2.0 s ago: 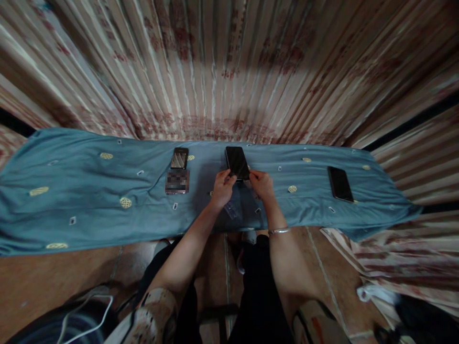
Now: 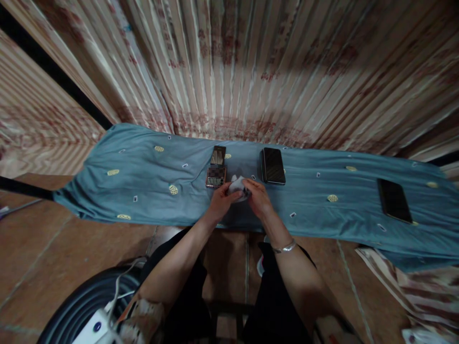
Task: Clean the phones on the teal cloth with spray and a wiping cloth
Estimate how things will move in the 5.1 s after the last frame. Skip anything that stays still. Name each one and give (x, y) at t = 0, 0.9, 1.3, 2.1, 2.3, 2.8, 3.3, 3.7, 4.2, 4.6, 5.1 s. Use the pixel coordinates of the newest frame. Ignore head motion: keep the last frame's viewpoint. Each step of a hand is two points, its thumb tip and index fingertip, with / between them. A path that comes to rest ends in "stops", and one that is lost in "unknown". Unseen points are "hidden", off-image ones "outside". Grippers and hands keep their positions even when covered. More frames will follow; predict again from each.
white wiping cloth: (237, 187) (240, 187) (246, 192) (243, 188) (243, 191) (249, 191) (236, 184) (228, 179) (232, 179) stops
clear spray bottle with blue cap: (264, 206) (264, 206) (264, 206) (264, 206) (264, 206) (264, 206) (264, 206) (264, 206) (257, 197) (260, 200) (250, 195)
left hand: (244, 192)/(239, 185) (233, 184)/(235, 180) (233, 186)/(235, 179) (239, 190)/(242, 186) (232, 185)/(236, 187) (234, 196)/(246, 187) (234, 184)/(238, 182) (227, 182)/(229, 176) (232, 186)/(229, 170) (235, 188)/(236, 172) (239, 193)/(241, 177)
right hand: (240, 180)/(237, 180) (240, 192)/(238, 180) (250, 183)/(249, 179) (244, 190)/(242, 178) (252, 190)/(249, 176) (259, 181)/(255, 180) (244, 194)/(235, 191) (257, 190)/(252, 188) (252, 199)/(253, 192) (254, 188)/(246, 187) (245, 201)/(240, 178)

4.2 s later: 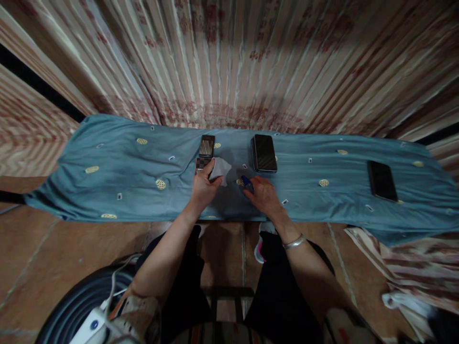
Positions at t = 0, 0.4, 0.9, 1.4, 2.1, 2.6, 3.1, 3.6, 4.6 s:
white wiping cloth: (221, 170) (223, 170) (224, 172) (229, 175) (233, 177) (237, 179) (240, 177) (240, 177) (237, 170)
clear spray bottle with blue cap: (249, 186) (250, 189) (239, 186) (245, 182) hidden hidden (253, 196) (253, 196) hidden
checkered phone with rose-gold trim: (202, 164) (202, 164) (202, 164) (202, 164) (202, 164) (202, 164) (206, 167) (206, 166) (226, 177)
left hand: (222, 177)/(218, 160) (225, 179)/(225, 162) (229, 184)/(231, 168) (233, 187)/(236, 172) (232, 185)/(232, 172) (227, 176)/(225, 169) (217, 176)/(195, 154) (214, 177)/(194, 154) (220, 169)/(231, 168)
right hand: (244, 189)/(244, 182) (244, 178)/(236, 178) (235, 192)/(229, 168) (239, 187)/(234, 170) (249, 181)/(243, 169) (241, 175)/(242, 175) (243, 173)/(245, 176) (243, 173)/(243, 175) (237, 177)/(228, 162)

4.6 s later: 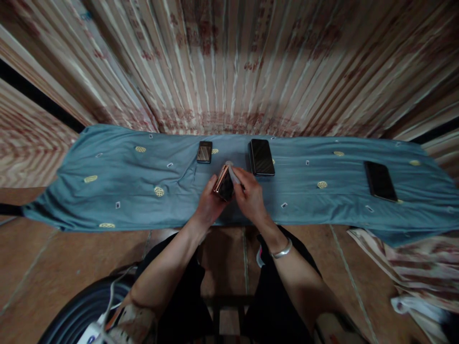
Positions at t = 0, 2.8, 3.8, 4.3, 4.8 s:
white wiping cloth: (235, 175) (235, 168) (244, 178) (235, 186) (236, 185)
left hand: (218, 175)/(229, 173) (229, 178)/(234, 177) (222, 174)/(231, 171) (215, 171)/(225, 171) (212, 168)/(217, 169)
right hand: (235, 182)/(226, 167) (236, 185)/(224, 171) (243, 178)/(236, 171) (233, 184)/(229, 180) unknown

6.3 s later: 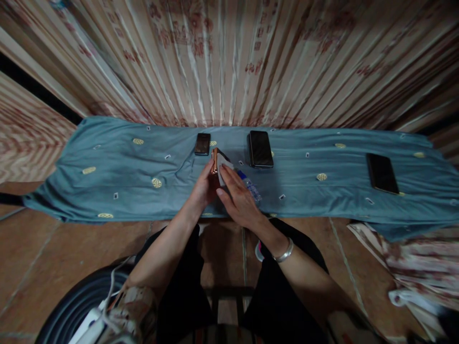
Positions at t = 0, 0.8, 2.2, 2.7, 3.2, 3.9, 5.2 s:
white wiping cloth: (223, 168) (234, 159) (226, 163) (233, 156) (231, 159) (218, 174) (218, 168)
checkered phone with rose-gold trim: (217, 166) (225, 167) (221, 167) (228, 171) (223, 167) (204, 157) (202, 161)
left hand: (215, 159)/(225, 162) (224, 165)/(230, 165) (223, 166)/(227, 164) (230, 171)/(233, 168) (221, 165)/(226, 165) (201, 154)/(206, 156) (192, 149)/(207, 151)
right hand: (218, 190)/(216, 167) (228, 176)/(229, 159) (219, 188)/(220, 163) (229, 177)/(230, 155) (228, 175)/(229, 157) (215, 193)/(215, 169) (216, 197)/(215, 169)

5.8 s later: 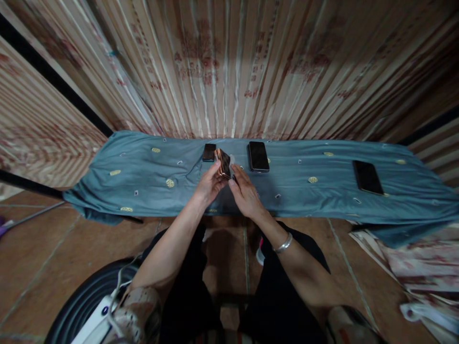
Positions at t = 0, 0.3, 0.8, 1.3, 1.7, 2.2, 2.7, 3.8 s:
white wiping cloth: (232, 163) (227, 167) (236, 157) (235, 157) (224, 160) (215, 178) (222, 179) (230, 179)
checkered phone with rose-gold trim: (223, 163) (219, 161) (230, 168) (230, 166) (215, 162) (211, 160) (216, 166) (222, 163)
left hand: (221, 159)/(224, 164) (219, 158)/(223, 162) (233, 169)/(233, 167) (233, 166)/(231, 162) (218, 160)/(218, 158) (214, 160)/(203, 149) (224, 172)/(209, 153) (228, 172)/(203, 147)
right hand: (228, 181)/(227, 165) (224, 188)/(223, 167) (230, 177)/(231, 157) (235, 165)/(227, 152) (222, 169)/(218, 157) (218, 170)/(208, 166) (225, 164)/(217, 173) (232, 166)/(229, 168)

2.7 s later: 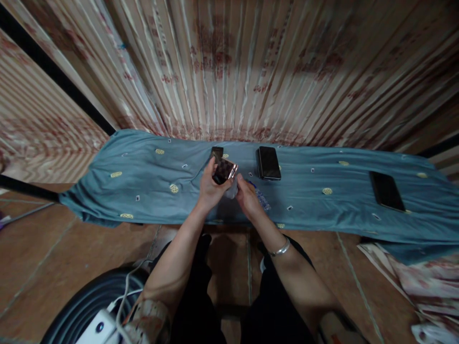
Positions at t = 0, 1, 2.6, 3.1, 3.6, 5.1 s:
white wiping cloth: (232, 188) (240, 187) hidden (233, 177) (237, 173) (237, 175)
checkered phone with rose-gold trim: (224, 172) (232, 170) (232, 178) (226, 180) stops
left hand: (233, 180)/(217, 158) (239, 181)/(212, 151) (223, 165)/(235, 171) (220, 171)/(232, 168) (228, 175)/(236, 172) (224, 171)/(234, 170)
right hand: (237, 172)/(226, 180) (242, 173)/(239, 175) unknown

